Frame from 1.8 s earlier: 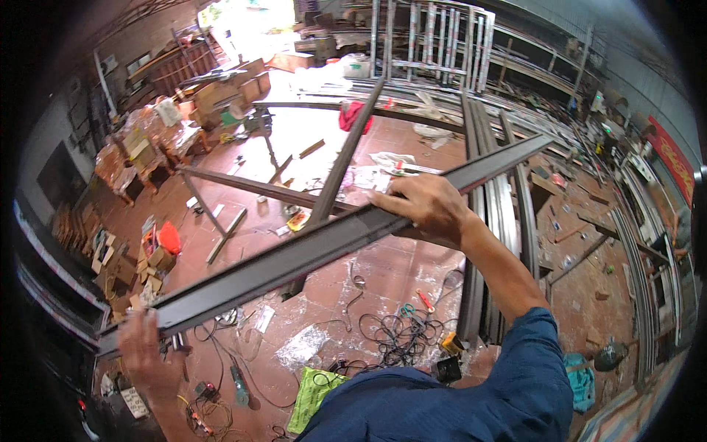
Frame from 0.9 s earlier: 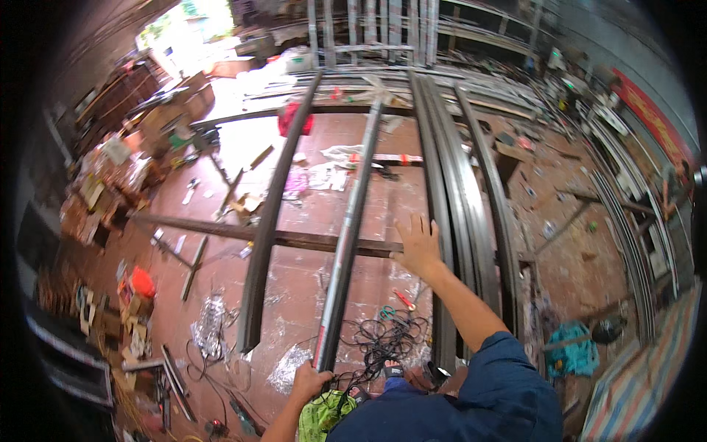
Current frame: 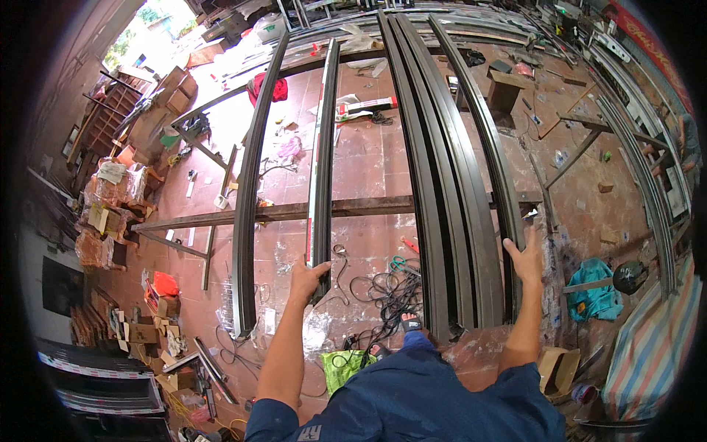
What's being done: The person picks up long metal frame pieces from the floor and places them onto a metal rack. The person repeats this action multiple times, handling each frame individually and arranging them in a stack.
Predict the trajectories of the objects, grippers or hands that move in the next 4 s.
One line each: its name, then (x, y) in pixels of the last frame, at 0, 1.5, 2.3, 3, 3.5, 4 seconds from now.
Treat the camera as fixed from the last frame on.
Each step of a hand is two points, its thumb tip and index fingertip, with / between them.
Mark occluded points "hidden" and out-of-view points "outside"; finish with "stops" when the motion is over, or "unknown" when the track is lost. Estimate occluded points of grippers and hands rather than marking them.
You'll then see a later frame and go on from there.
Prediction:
dark metal profile with white label strip: (324, 166) (315, 167) (315, 167) (312, 145) (311, 131) (310, 191)
bundle of long dark metal profiles: (444, 171) (398, 172) (353, 168) (348, 155) (348, 219) (348, 219)
left hand: (328, 265)/(316, 259) (393, 291)/(355, 260) (349, 299)/(313, 276) (285, 262)/(273, 264) (292, 313)/(282, 299) (331, 396)/(312, 383)
right hand: (503, 242)/(527, 225) (414, 217)/(439, 189) (368, 223)/(391, 189) (343, 231)/(358, 216) (280, 241)/(281, 249) (301, 256)/(298, 248)

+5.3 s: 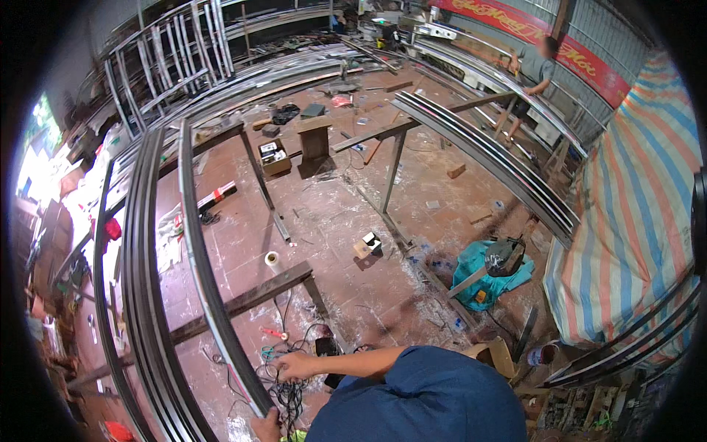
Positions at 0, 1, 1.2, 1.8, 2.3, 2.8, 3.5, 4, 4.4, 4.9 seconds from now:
tangled black rubber cord: (289, 387) (289, 387) (289, 387) (289, 387) (289, 387) (289, 387) (289, 387) (289, 387) (289, 387) (297, 367)
left hand: (273, 407)/(271, 412) (268, 419)/(269, 417) outside (299, 430)/(308, 429) (325, 432)/(333, 428) (365, 390)/(369, 389) (315, 433)/(312, 438) (335, 421)/(334, 425) (368, 408)/(369, 409) (291, 381)/(281, 379)
right hand: (281, 375)/(276, 365) (258, 309)/(254, 299) (254, 305)/(243, 279) (257, 288)/(249, 269) (253, 296)/(244, 274) (254, 276)/(246, 257) (250, 257)/(247, 244) (247, 268)/(244, 254) (243, 264)/(239, 248) (233, 267)/(227, 248)

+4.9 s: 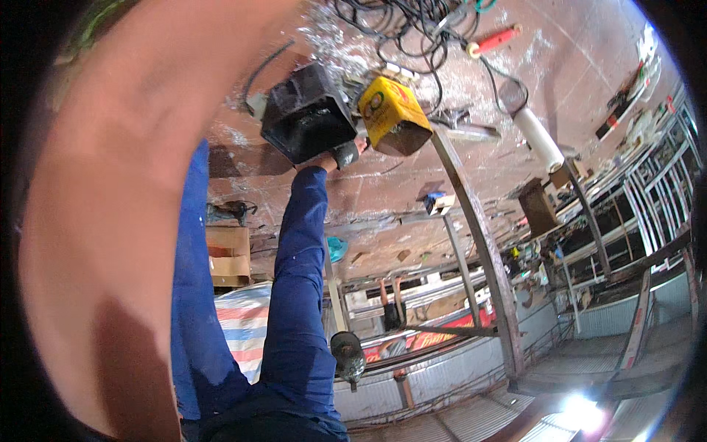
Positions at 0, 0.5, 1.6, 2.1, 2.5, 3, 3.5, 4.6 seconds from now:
tangled black rubber cord: (403, 22) (253, 44) hidden hidden hidden hidden hidden hidden
left hand: outside (205, 99)/(205, 95) unknown
right hand: (582, 397)/(591, 385) (578, 386)/(588, 375) (520, 388)/(543, 366) (424, 388)/(243, 207) unknown

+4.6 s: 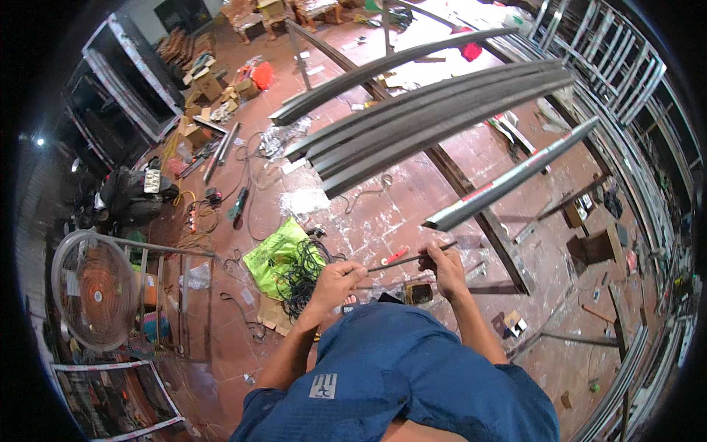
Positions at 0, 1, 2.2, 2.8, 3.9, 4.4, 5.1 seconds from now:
tangled black rubber cord: (304, 278) (315, 263) (322, 261) (323, 264) (321, 268) (321, 270) (326, 260)
left hand: (362, 271)/(365, 274) (132, 256)/(128, 254) (283, 280)/(282, 286) (291, 293)/(288, 300) (285, 314)/(284, 320) (284, 294)/(280, 301) (303, 281)/(303, 284)
right hand: (430, 243)/(418, 252) (525, 241)/(530, 250) (525, 244)/(529, 254) (525, 244)/(527, 256) (525, 245)/(528, 255) (523, 245)/(524, 257) (493, 179)/(518, 186)

